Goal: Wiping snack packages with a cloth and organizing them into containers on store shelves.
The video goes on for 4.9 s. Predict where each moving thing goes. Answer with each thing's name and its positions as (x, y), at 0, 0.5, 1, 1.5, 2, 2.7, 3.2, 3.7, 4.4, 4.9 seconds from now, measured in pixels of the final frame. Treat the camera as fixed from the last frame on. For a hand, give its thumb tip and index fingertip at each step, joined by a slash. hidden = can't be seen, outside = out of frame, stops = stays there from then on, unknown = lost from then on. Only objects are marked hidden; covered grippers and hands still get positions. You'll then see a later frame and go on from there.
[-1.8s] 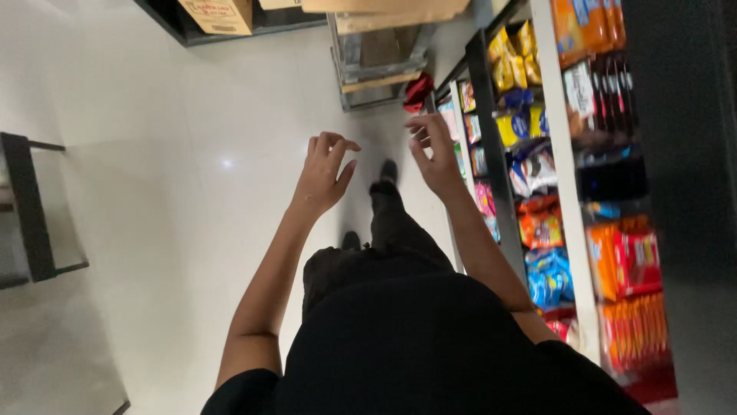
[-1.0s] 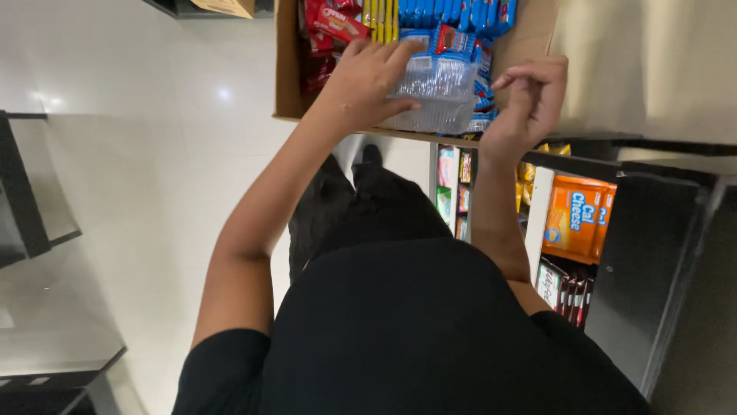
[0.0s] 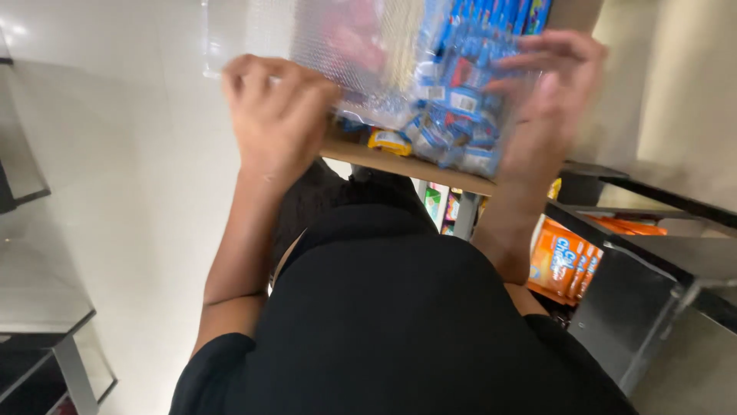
clear ribbed plastic tray: (328, 52) (369, 47) (264, 73) (311, 76) (346, 82) (437, 56) (426, 33) (424, 53) (446, 82) (439, 250)
clear smooth plastic container: (472, 115) outside stops
purple-grey cloth: hidden hidden hidden (433, 35) (303, 112) (348, 30) (316, 34) (331, 80) (413, 30) (465, 272)
left hand: (325, 95)/(330, 92) (297, 136)/(235, 104) (249, 120)/(173, 70) (248, 89)/(197, 26) (280, 94)/(205, 18) outside outside outside (315, 61)/outside (438, 316)/(505, 308)
right hand: (545, 74)/(553, 34) (455, 120)/(500, 64) (389, 134)/(421, 87) (404, 44)/outside (302, 110)/(290, 44) (346, 14)/outside (329, 38)/outside (341, 87)/(316, 54) (414, 32)/outside (465, 262)/(493, 227)

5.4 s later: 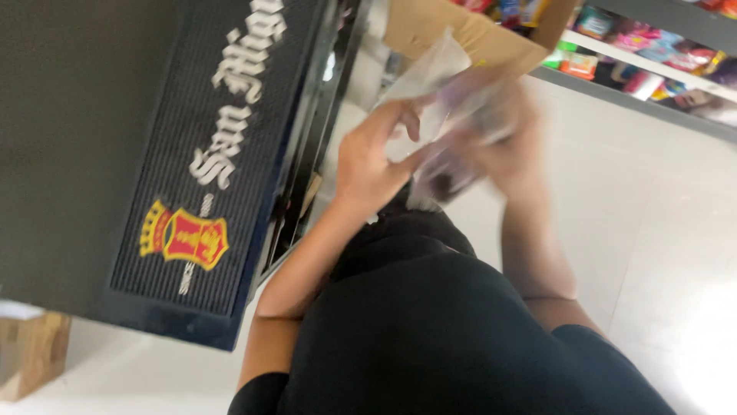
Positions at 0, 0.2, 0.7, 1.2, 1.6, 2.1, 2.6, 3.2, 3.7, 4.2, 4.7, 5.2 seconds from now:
clear ribbed plastic tray: (420, 98) (414, 92) (531, 93) (606, 48) (631, 66) (652, 62) (627, 97) (622, 68) (596, 64) (624, 25) (608, 39) (656, 60)
purple-grey cloth: (463, 138) (468, 117) (575, 113) (604, 119) (661, 106) (669, 114) (642, 121) (598, 133) (576, 132) (577, 134) (574, 140) (583, 166)
left hand: (436, 144)/(410, 133) (441, 164)/(449, 116) (491, 102)/(507, 140) (589, 99)/(606, 78) (605, 126)/(640, 96) (638, 114)/(652, 108) (594, 103)/(628, 102) (619, 96)/(627, 56) (595, 74)/(604, 17) (630, 68)/(650, 34) (620, 73)/(616, 61) (660, 118)/(666, 79)
right hand: (453, 135)/(466, 87) (460, 111)/(478, 77) (575, 99)/(578, 78) (599, 122)/(635, 92) (661, 98)/(698, 79) (663, 104)/(680, 102) (648, 124)/(657, 111) (599, 132)/(612, 119) (580, 130)/(602, 108) (572, 124)/(603, 110) (583, 125)/(608, 113) (578, 151)/(601, 141)

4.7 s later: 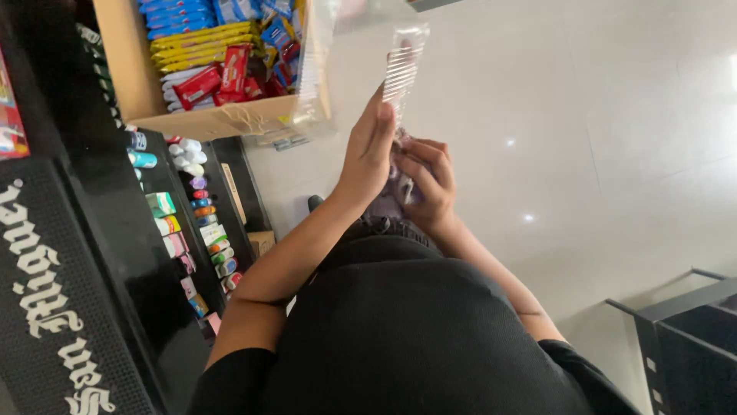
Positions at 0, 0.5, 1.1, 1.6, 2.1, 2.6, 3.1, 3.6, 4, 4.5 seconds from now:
clear ribbed plastic tray: (363, 75) (418, 79) (426, 93) (381, 137) (329, 122) (273, 156) (234, 228) (152, 271) (24, 306) outside
purple-grey cloth: (394, 184) (419, 201) (438, 164) (412, 122) (371, 175) (389, 140) (323, 188) (268, 130) (139, 245) (141, 127)
left hand: (388, 110)/(394, 78) (445, 140)/(442, 81) (410, 139)/(418, 133) (380, 186)/(390, 137) (356, 177)/(346, 135) (332, 230)/(314, 186) (335, 253)/(324, 261) (279, 296)/(267, 296) (129, 265)/(110, 255) (86, 237)/(39, 240)
right hand: (398, 161)/(406, 146) (408, 186)/(420, 169) (442, 166)/(450, 151) (409, 115)/(413, 106) (368, 166)/(366, 151) (385, 138)/(393, 95) (304, 181)/(296, 162) (248, 113)/(249, 95) (117, 238)/(93, 221) (125, 110)/(114, 63)

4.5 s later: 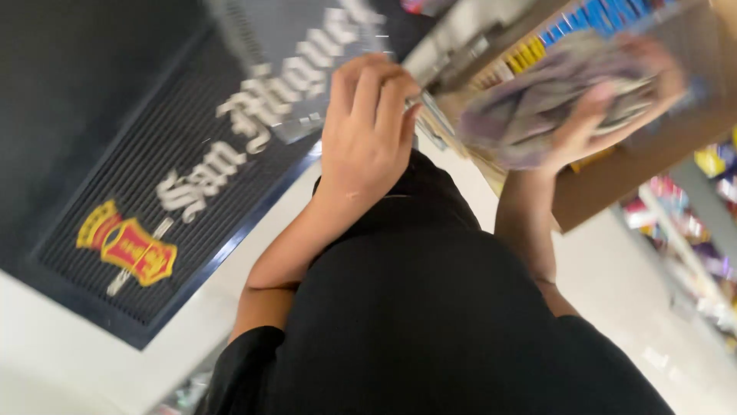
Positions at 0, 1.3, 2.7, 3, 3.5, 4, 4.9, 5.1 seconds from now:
purple-grey cloth: (553, 101) (564, 151) (604, 192) (512, 199) (473, 171) (527, 118) (428, 128) (435, 128)
red snack packet: hidden (605, 131) (666, 169) (648, 182) (562, 133) (426, 81) (368, 145) (378, 134)
left hand: (414, 105)/(412, 81) (567, 149)/(592, 101) (602, 166)/(614, 150) (592, 174)/(612, 150) (532, 126)/(539, 92) (408, 98)/(390, 64) (387, 140)/(372, 119) (379, 152)/(371, 100)
right hand: (580, 92)/(619, 61) (575, 136)/(630, 118) (599, 214)/(648, 205) (511, 191)/(574, 160) (472, 156)/(502, 108) (466, 138)/(507, 87) (420, 136)/(414, 82) (428, 137)/(428, 83)

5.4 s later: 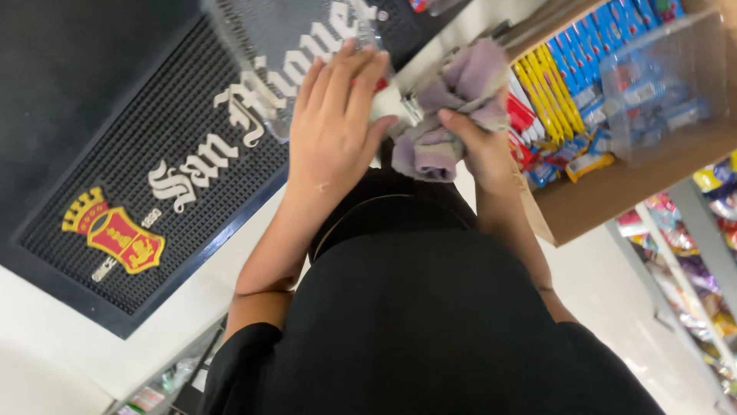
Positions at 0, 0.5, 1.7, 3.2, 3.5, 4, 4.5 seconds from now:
purple-grey cloth: (455, 110) (601, 121) (505, 137) (489, 100) (509, 38) (451, 47) (608, 62)
red snack packet: (371, 88) (326, 24) stops
red snack packet: (518, 113) (481, 88) (577, 54) (436, 109) (353, 53) (394, 44) outside
left hand: (389, 120)/(380, 55) (477, 82)/(495, 69) (554, 61)/(575, 44) (460, 126)/(435, 44) (375, 67)/(346, 36) (387, 73)/(387, 18) (511, 47)/(530, 23)
right hand: (443, 115)/(473, 61) (588, 127)/(694, 118) (508, 130)/(544, 123) (438, 145)/(477, 49) (467, 54)/outside (435, 48)/outside (645, 50)/(671, 30)

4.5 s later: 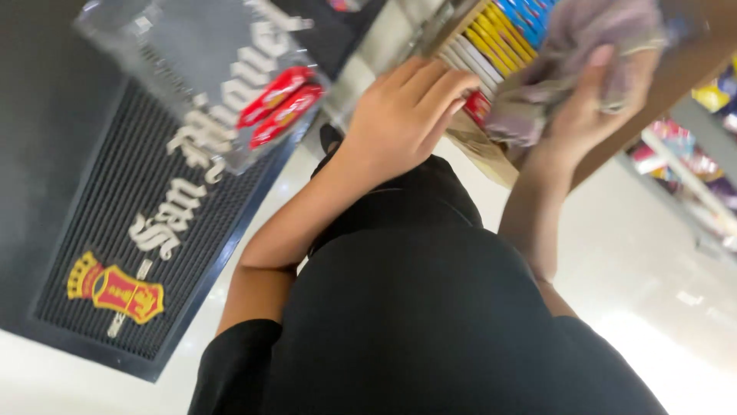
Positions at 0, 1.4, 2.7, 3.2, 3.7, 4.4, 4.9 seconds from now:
purple-grey cloth: (570, 69) (617, 152) (681, 208) (630, 165) (531, 111) (507, 71) (432, 70)
red snack packet: (477, 107) (652, 123) (684, 195) (674, 179) (548, 109) (327, 36) (343, 57)
left hand: (458, 94)/(466, 75) (609, 144)/(656, 104) (601, 190)/(675, 180) (636, 148)/(673, 148) (533, 130)/(538, 78) (329, 72)/(290, 16) (334, 64)/(323, 19)
right hand: (603, 53)/(625, 30) (618, 134)/(665, 133) (636, 202)/(717, 180) (576, 188)/(644, 131) (519, 135)/(549, 95) (484, 70)/(491, 24) (408, 96)/(424, 23)

